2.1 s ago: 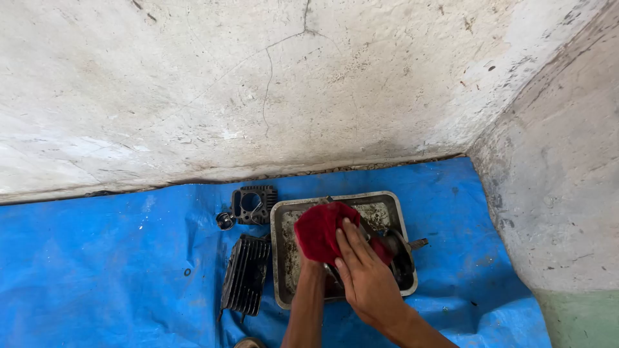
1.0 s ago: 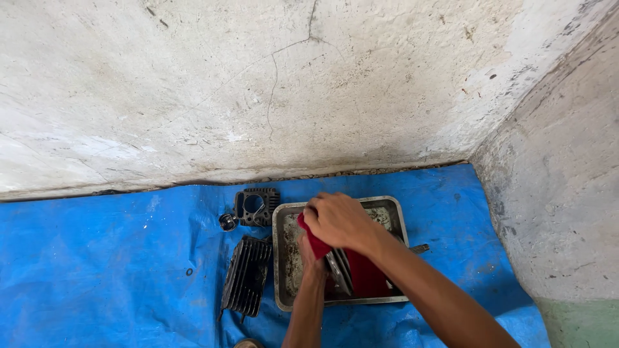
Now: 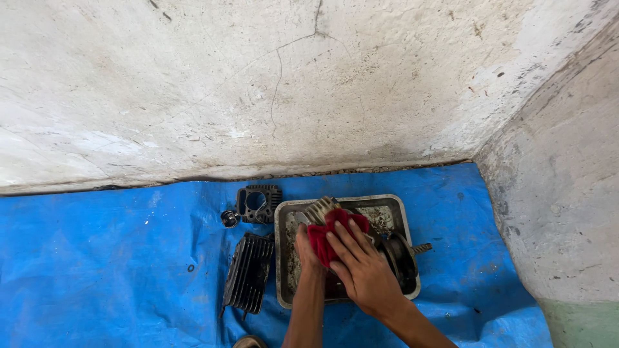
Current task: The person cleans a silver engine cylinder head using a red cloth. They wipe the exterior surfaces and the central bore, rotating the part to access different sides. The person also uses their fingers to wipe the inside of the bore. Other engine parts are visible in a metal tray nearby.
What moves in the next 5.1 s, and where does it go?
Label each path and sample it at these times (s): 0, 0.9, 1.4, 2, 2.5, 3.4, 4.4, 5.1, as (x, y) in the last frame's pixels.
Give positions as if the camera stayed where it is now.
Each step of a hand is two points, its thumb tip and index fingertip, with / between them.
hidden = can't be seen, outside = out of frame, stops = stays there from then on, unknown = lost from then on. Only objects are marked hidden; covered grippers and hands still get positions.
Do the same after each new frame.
silver finned engine cylinder: (327, 232) (326, 233) (345, 256) (329, 226) (327, 228) (307, 243) (288, 238) (304, 251)
red cloth: (334, 238) (334, 247) (326, 234) (342, 249) (338, 225) (346, 231) (339, 278) (322, 179)
left hand: (301, 224)/(318, 222) (301, 225)/(320, 217) (325, 219)/(323, 202) (306, 223)/(320, 215) (307, 218)/(327, 201) (293, 230)/(302, 229) (269, 226)/(276, 221) (283, 234)/(301, 231)
right hand: (333, 264)/(330, 233) (335, 275)/(333, 246) (313, 200)/(320, 192) (355, 264)/(353, 251) (334, 217)/(334, 203) (333, 195)/(315, 186) (337, 235)/(326, 215) (323, 129)/(317, 123)

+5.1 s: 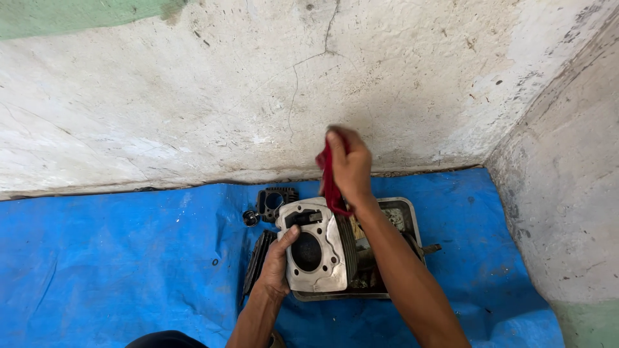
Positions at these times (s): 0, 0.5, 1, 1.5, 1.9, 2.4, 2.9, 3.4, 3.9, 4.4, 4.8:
silver finned engine cylinder: (315, 246) (299, 230) (285, 220) (287, 220) (277, 220) (307, 201) (307, 225) (295, 214) (292, 214) (292, 214) (289, 209)
red cloth: (331, 180) (318, 212) (349, 234) (313, 211) (312, 217) (352, 207) (349, 203) (362, 207) (343, 220) (328, 198) (361, 233)
left hand: (296, 228)/(314, 229) (279, 216)/(297, 211) (258, 212)/(277, 203) (265, 211)/(283, 204) (252, 215)/(276, 203) (235, 230)/(282, 213) (276, 214)/(291, 206) (262, 212)/(277, 201) (261, 214)/(272, 203) (260, 211)/(273, 200) (255, 211)/(271, 198)
right hand: (331, 136)/(327, 131) (327, 202)/(319, 194) (348, 211)/(346, 198) (321, 194)/(310, 185) (305, 228)/(318, 198) (328, 215)/(350, 188) (340, 219)/(343, 192) (359, 189)/(359, 170) (339, 229)/(335, 209) (330, 202)/(324, 176) (365, 209)/(359, 191)

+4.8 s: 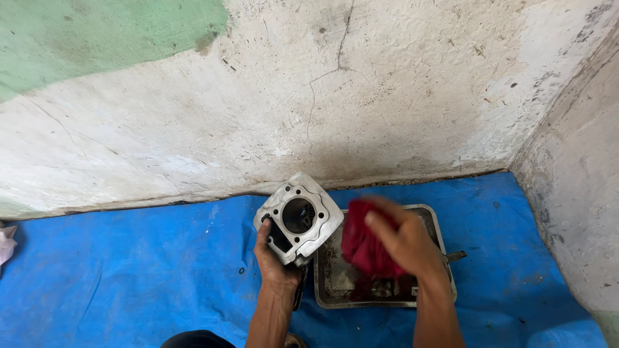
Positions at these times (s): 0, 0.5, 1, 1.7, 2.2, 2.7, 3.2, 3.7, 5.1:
silver finned engine cylinder: (299, 219) (305, 218) (292, 213) (295, 213) (290, 213) (294, 218) (299, 216) (334, 210) (285, 221)
red cloth: (368, 242) (341, 197) (327, 232) (323, 238) (321, 238) (330, 243) (346, 220) (374, 222) (338, 247)
left hand: (267, 221)/(283, 209) (274, 222)/(295, 208) (264, 223)/(284, 206) (267, 224)/(288, 208) (262, 225)/(287, 207) (265, 229)/(289, 212) (275, 227)/(294, 211) (276, 233)/(306, 220) (272, 221)/(262, 214)
right hand: (370, 218)/(364, 200) (355, 204)/(342, 186) (320, 252)/(321, 232) (313, 256)/(319, 234) (325, 254)/(323, 236) (337, 254)/(333, 239) (338, 233)/(342, 214) (354, 223)/(361, 205) (332, 247)/(327, 237)

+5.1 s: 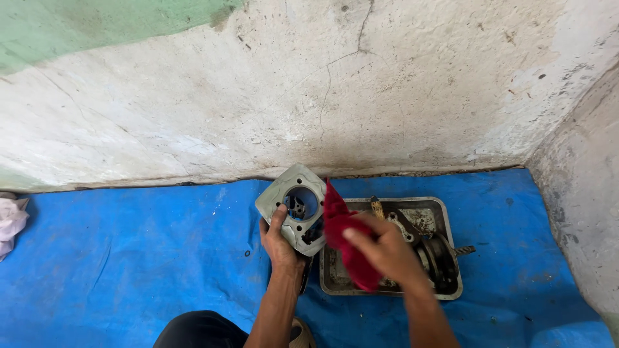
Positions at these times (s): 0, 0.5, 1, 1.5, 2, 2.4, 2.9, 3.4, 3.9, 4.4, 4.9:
silver finned engine cylinder: (296, 209) (303, 210) (302, 212) (313, 214) (322, 214) (322, 215) (312, 212) (316, 217) stops
red cloth: (349, 238) (377, 216) (339, 244) (333, 270) (344, 270) (339, 271) (398, 225) (350, 239) (332, 285) (335, 280) (336, 274)
left hand: (282, 208)/(272, 201) (289, 210)/(275, 199) (293, 213)/(276, 200) (297, 216)/(288, 200) (313, 218)/(297, 200) (310, 216)/(299, 198) (295, 213)/(285, 196) (308, 219)/(292, 198) stops
right hand: (344, 238)/(338, 227) (366, 213)/(379, 208) (333, 263)/(325, 228) (320, 272)/(308, 242) (326, 279)/(338, 266) (332, 262)/(319, 253) (397, 225)/(391, 203) (346, 269)/(341, 235) (319, 284)/(325, 266) (321, 278)/(327, 262) (321, 266)/(321, 259)

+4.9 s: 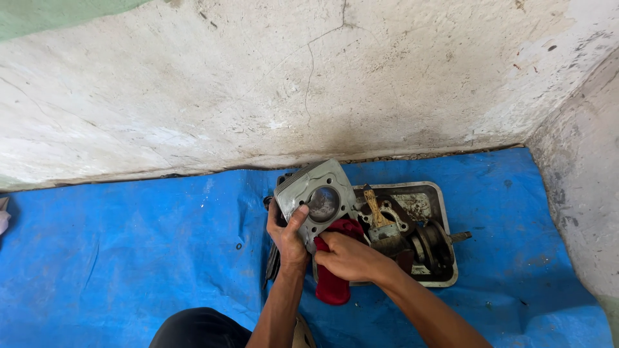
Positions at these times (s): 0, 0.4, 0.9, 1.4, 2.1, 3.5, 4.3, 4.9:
silver finned engine cylinder: (316, 205) (312, 204) (302, 202) (298, 202) (301, 203) (301, 205) (308, 205) (311, 206)
red cloth: (336, 263) (354, 264) (387, 206) (336, 209) (394, 206) (320, 241) (343, 229) (338, 239)
left hand: (303, 208)/(291, 188) (296, 209)/(284, 188) (282, 206)/(278, 187) (279, 202)/(274, 189) (281, 205)/(275, 193) (283, 205)/(277, 191) (295, 205)/(282, 190) (297, 207)/(287, 190)
right hand: (319, 255)/(320, 247) (345, 261)/(319, 248) (387, 213)/(391, 170) (331, 243)/(319, 219) (386, 229)/(391, 217) (328, 241)/(324, 227) (328, 254)/(313, 237) (330, 256)/(318, 242)

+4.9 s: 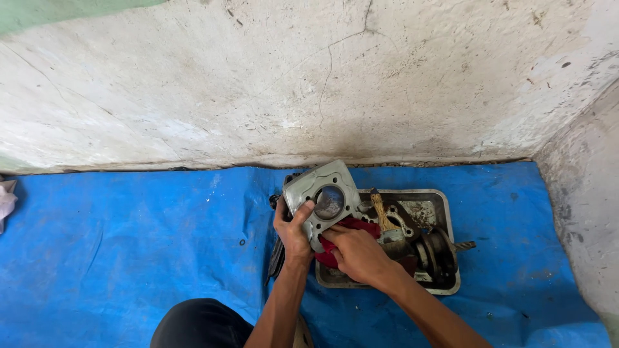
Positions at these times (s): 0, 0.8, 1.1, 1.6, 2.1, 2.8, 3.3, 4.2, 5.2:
red cloth: (346, 238) (382, 223) (342, 235) (343, 255) (358, 213) (352, 221) (349, 221) (350, 252) (354, 248)
left hand: (309, 204)/(298, 186) (299, 205)/(287, 187) (303, 205)/(293, 188) (307, 205)/(295, 186) (299, 202)/(292, 189) (302, 202)/(291, 189) (296, 200)/(290, 187) stops
right hand: (337, 255)/(326, 240) (378, 224)/(376, 205) (341, 256)/(325, 230) (357, 259)/(338, 242) (352, 240)/(340, 225) (350, 244)/(323, 227) (333, 253)/(315, 234) (352, 246)/(343, 230) (356, 232)/(346, 227)

